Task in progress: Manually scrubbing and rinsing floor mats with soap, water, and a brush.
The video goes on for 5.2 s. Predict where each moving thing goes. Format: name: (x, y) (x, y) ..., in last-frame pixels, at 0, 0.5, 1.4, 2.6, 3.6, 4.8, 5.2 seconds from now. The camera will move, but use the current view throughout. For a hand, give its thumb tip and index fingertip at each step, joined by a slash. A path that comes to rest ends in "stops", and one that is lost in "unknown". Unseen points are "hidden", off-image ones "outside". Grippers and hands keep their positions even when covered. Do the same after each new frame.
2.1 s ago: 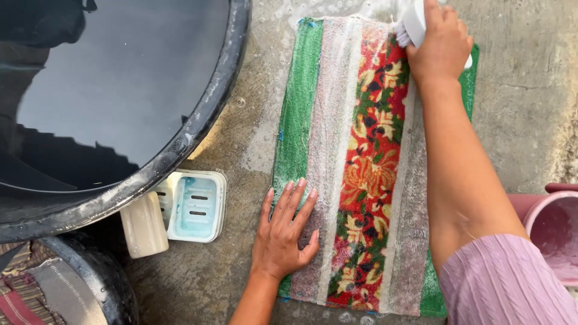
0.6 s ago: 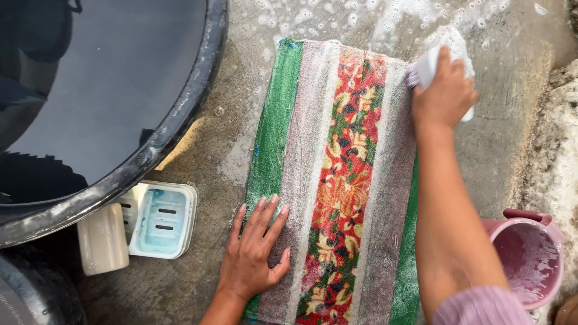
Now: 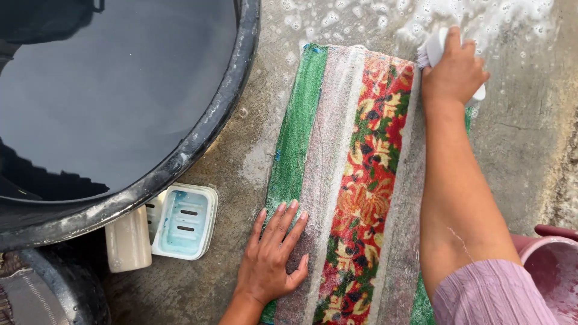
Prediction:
white scrub brush: (446, 61) (360, 133) (345, 41) (327, 175) outside (404, 238) (427, 181)
left hand: (304, 255)/(304, 211) (301, 253)/(300, 210) (298, 252)/(292, 208) (265, 292)/(229, 249) (283, 257)/(259, 227) (300, 285)/(305, 248) (305, 279)/(310, 242)
right hand: (423, 72)/(448, 29) (348, 135)/(349, 102) (329, 58)/(332, 17) (317, 182)/(302, 157) (316, 320)/(306, 296) (389, 247)/(381, 218) (417, 196)/(426, 159)

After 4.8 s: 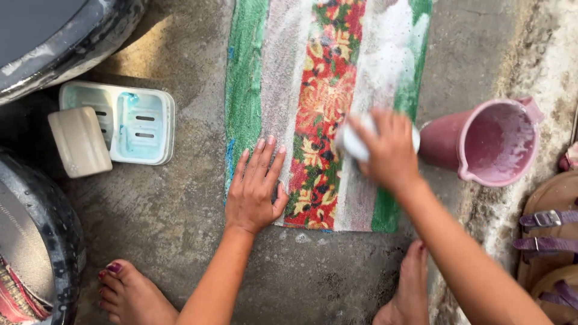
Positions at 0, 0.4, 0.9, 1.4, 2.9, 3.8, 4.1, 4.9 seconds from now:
white scrub brush: (375, 138) (397, 86) (351, 198) (376, 115) (345, 106) (401, 34) outside (374, 157)
left hand: (278, 185)/(281, 147) (282, 181)/(286, 143) (281, 178)/(284, 139) (295, 108)/(288, 70) (299, 103)/(288, 60) (304, 100)/(294, 57) (304, 100)/(294, 56) (299, 105)/(289, 62)
right hand: (362, 152)/(353, 118) (389, 106)/(396, 60) (343, 193)/(334, 161) (366, 124)/(360, 82) (336, 105)/(330, 63) (393, 48)/(399, 2) (408, 21)/outside (361, 158)/(360, 130)

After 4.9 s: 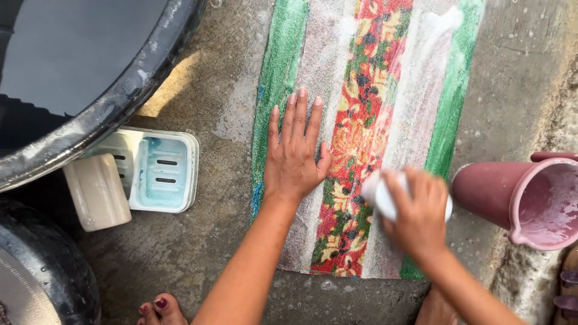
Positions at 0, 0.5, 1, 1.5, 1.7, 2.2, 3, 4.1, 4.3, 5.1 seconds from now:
white scrub brush: (402, 197) (475, 53) (429, 168) (400, 184) (463, 27) (405, 125) (379, 151) (368, 151) (363, 90) (325, 197)
left hand: (323, 142)/(314, 96) (324, 143)/(315, 98) (325, 144)/(317, 99) (326, 140)/(317, 96) (325, 142)/(316, 96) (324, 145)/(314, 99) (319, 141)/(309, 97) (311, 138)/(298, 95) (309, 137)/(296, 94) (244, 178)/(230, 139)
right hand: (386, 195)/(388, 168) (466, 89)/(484, 45) (428, 182)/(436, 150) (395, 192)/(395, 159) (454, 55)/(468, 11) (403, 133)/(404, 90) (361, 166)/(354, 134) (355, 147)/(346, 109) (352, 104)/(341, 55) (308, 203)/(285, 176)

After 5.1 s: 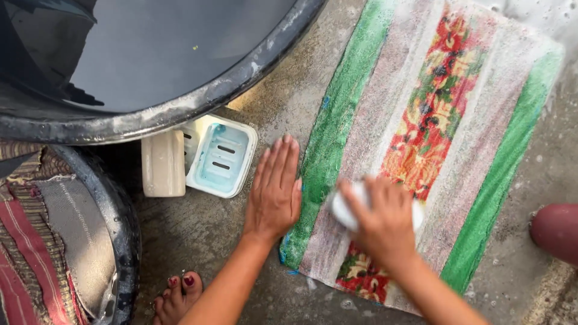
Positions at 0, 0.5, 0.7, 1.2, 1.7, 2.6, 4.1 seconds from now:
white scrub brush: (372, 208) (318, 266) (319, 176) (327, 240) (359, 105) (396, 93) (554, 66)
left hand: (302, 177)/(297, 141) (262, 163)/(265, 129) (255, 170)/(257, 125) (273, 150)/(273, 108) (323, 147)/(299, 99) (331, 145)/(306, 90) (332, 150)/(307, 99)
right hand: (352, 211)/(338, 182) (308, 251)/(287, 228) (304, 174)/(283, 148) (308, 228)/(292, 198) (346, 100)/(335, 58) (380, 101)/(372, 53) (540, 62)/(566, 38)

